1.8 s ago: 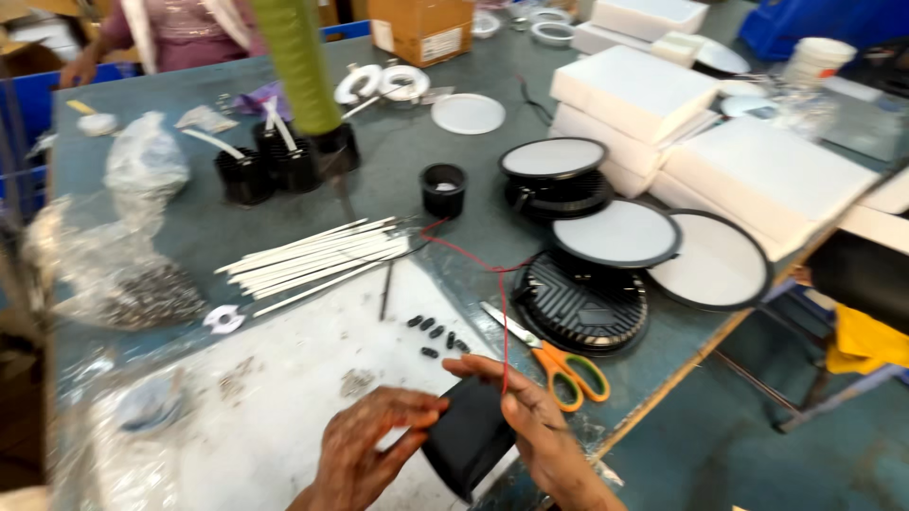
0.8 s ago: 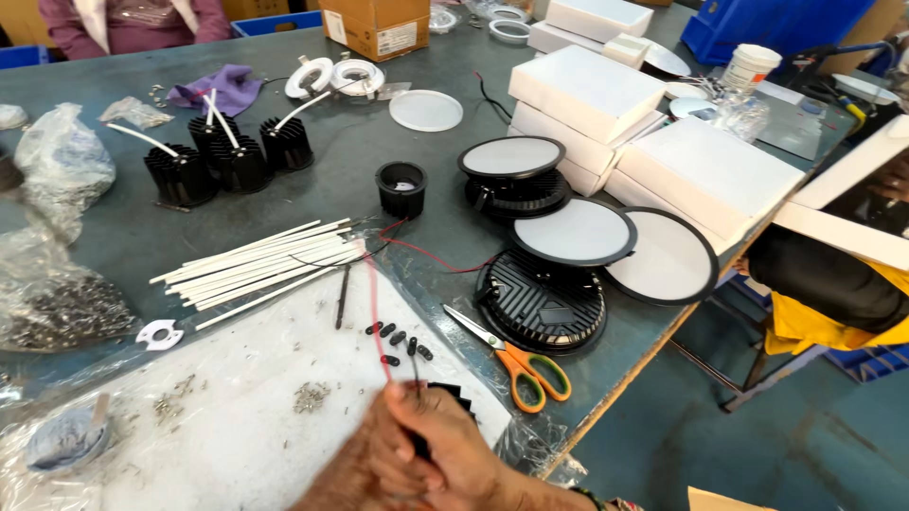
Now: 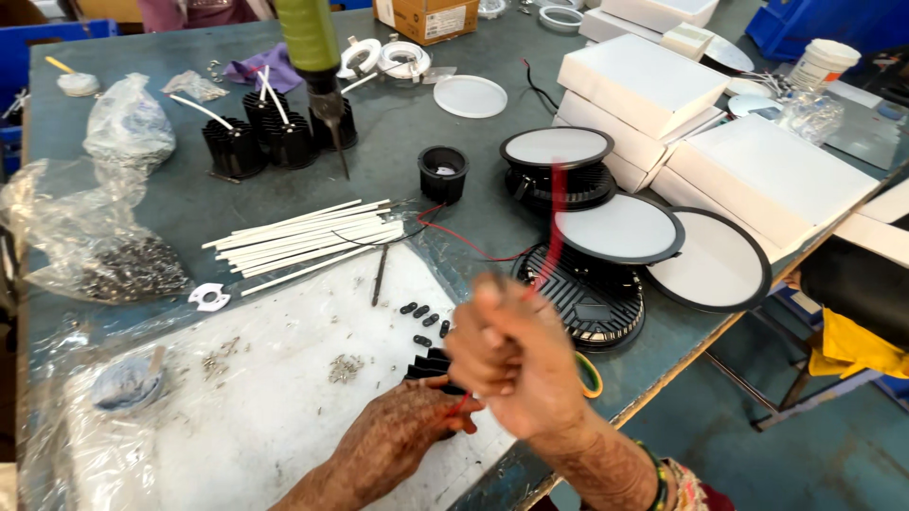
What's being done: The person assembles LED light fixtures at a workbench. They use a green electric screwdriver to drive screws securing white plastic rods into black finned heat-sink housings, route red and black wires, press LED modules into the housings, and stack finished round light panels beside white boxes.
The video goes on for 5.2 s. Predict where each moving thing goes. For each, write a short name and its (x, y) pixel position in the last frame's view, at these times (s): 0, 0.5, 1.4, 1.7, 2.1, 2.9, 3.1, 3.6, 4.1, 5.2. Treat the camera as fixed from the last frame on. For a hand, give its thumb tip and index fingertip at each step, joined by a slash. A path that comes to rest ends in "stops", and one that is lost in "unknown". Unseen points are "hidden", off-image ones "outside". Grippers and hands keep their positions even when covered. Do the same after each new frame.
white plastic sleeve rod: hidden hidden hidden hidden hidden hidden hidden (390, 202) (396, 257) (393, 234)
red and black wire pair: (533, 288) (556, 298) (462, 370) (563, 303) (589, 337) (609, 357) (604, 394) (588, 437) (566, 446) (551, 455)
left hand: (455, 424)/(480, 402) (454, 406)/(466, 395) (459, 410)/(468, 420) (454, 407)/(465, 420) (446, 410)/(453, 416) (286, 289)/(285, 280) (269, 295)/(272, 289) (397, 284)/(407, 262) (448, 305)/(455, 298) (468, 324)/(462, 305)
right hand: (497, 292)/(501, 325) (615, 207)/(618, 230) (479, 397)/(453, 388) (547, 318)/(515, 307) (583, 336)/(578, 320) (640, 376)/(601, 354) (650, 374)/(620, 367) (601, 401)/(588, 393) (564, 408)/(562, 404) (538, 391)/(527, 384)

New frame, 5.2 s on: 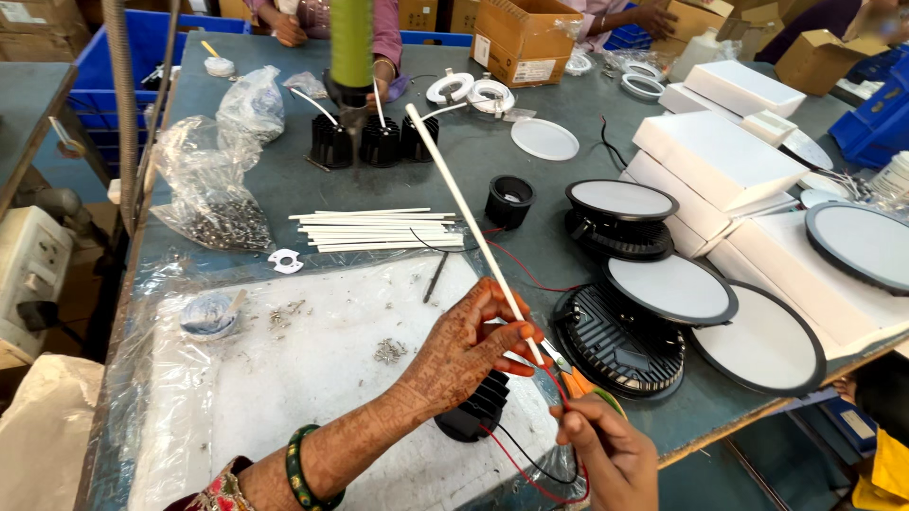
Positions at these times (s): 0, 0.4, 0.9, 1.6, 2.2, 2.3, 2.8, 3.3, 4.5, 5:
white plastic sleeve rod: (474, 234) (484, 247) (505, 269) (491, 279) (465, 213) (467, 211) (628, 217) (644, 331) (629, 305) (625, 379)
red and black wire pair: (571, 480) (563, 474) (557, 481) (552, 476) (551, 462) (552, 462) hidden hidden (502, 394) (541, 343)
left hand: (525, 328)/(520, 312) (529, 332)/(522, 320) (537, 347)/(533, 337) (560, 393)/(568, 382) (553, 402)/(561, 390) (552, 411)/(564, 401) (548, 416)/(560, 394) (549, 411)/(550, 393) (515, 400)/(516, 384) (472, 415)/(458, 396)
right hand: (571, 414)/(559, 407) (560, 406)/(547, 400) (559, 406)/(547, 399) (575, 414)/(599, 412) (562, 481)/(521, 478) (560, 474)/(538, 431) (554, 448)/(517, 419) (505, 423)/(503, 419) (535, 385)/(536, 360) (524, 392)/(532, 378)

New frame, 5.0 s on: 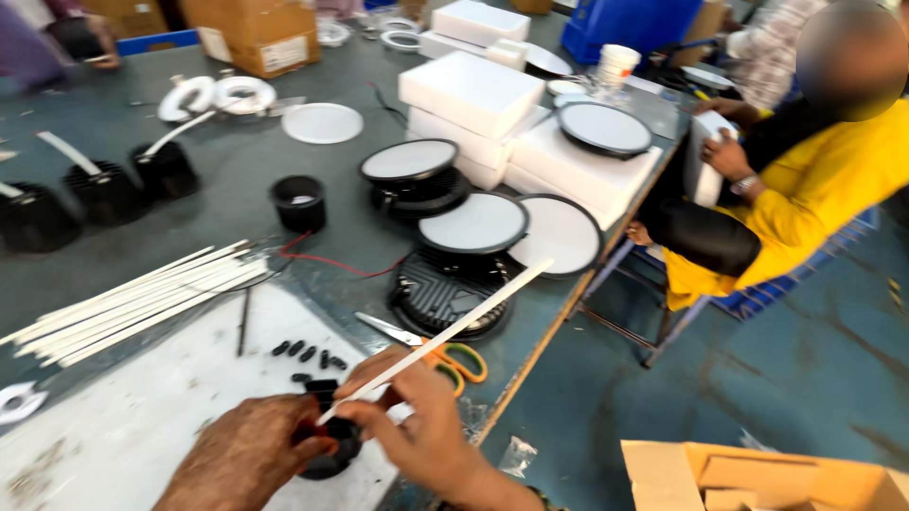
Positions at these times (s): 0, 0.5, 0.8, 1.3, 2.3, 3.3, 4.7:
black finned heat-sink housing: (324, 433) (326, 432) (322, 433) (323, 433) (306, 445) (315, 435) (314, 439)
white plastic sleeve rod: (435, 342) (373, 300) (361, 359) (355, 365) (293, 366) (322, 384) (296, 384)
red and black wire pair: (355, 345) (375, 286) (374, 317) (374, 319) (291, 298) (321, 316) (270, 340)
left hand: (326, 448)/(307, 436) (329, 448)/(312, 450) (313, 461)/(310, 443) (315, 470)/(303, 442) (252, 334)/(262, 266) (299, 352)/(308, 317) (268, 317)/(269, 299)
right hand: (345, 408)/(348, 390) (337, 407)/(345, 387) (335, 425)/(323, 406) (309, 446)/(331, 429) (309, 428)/(296, 412) (322, 438)/(332, 429) (291, 466)/(322, 433)

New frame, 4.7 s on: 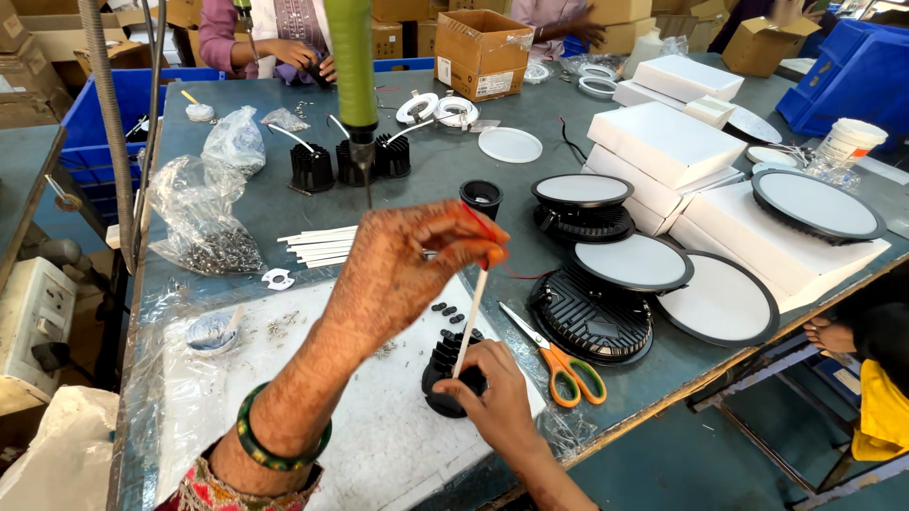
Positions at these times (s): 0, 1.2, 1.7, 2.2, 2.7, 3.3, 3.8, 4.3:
black finned heat-sink housing: (456, 376) (454, 361) (597, 326) (582, 360) (553, 359) (547, 362) (545, 352) (550, 360)
white plastic sleeve rod: (470, 319) (478, 320) (512, 284) (481, 313) hidden hidden hidden hidden
red and black wire pair: (484, 270) (497, 285) (489, 274) (441, 297) (431, 300) hidden hidden hidden
left hand: (490, 253)/(491, 242) (504, 251)/(500, 229) (481, 287)/(485, 267) (564, 396)/(584, 354) (544, 385)/(556, 343) (536, 366)/(545, 347) (524, 369)/(537, 335) (538, 385)/(549, 344)
right hand: (435, 389)/(462, 375) (436, 395)/(459, 346) (643, 341)/(610, 309) (617, 371)/(585, 341) (599, 375)/(563, 349) (592, 375)/(555, 350) (587, 365)/(553, 341) (597, 366)/(561, 344)

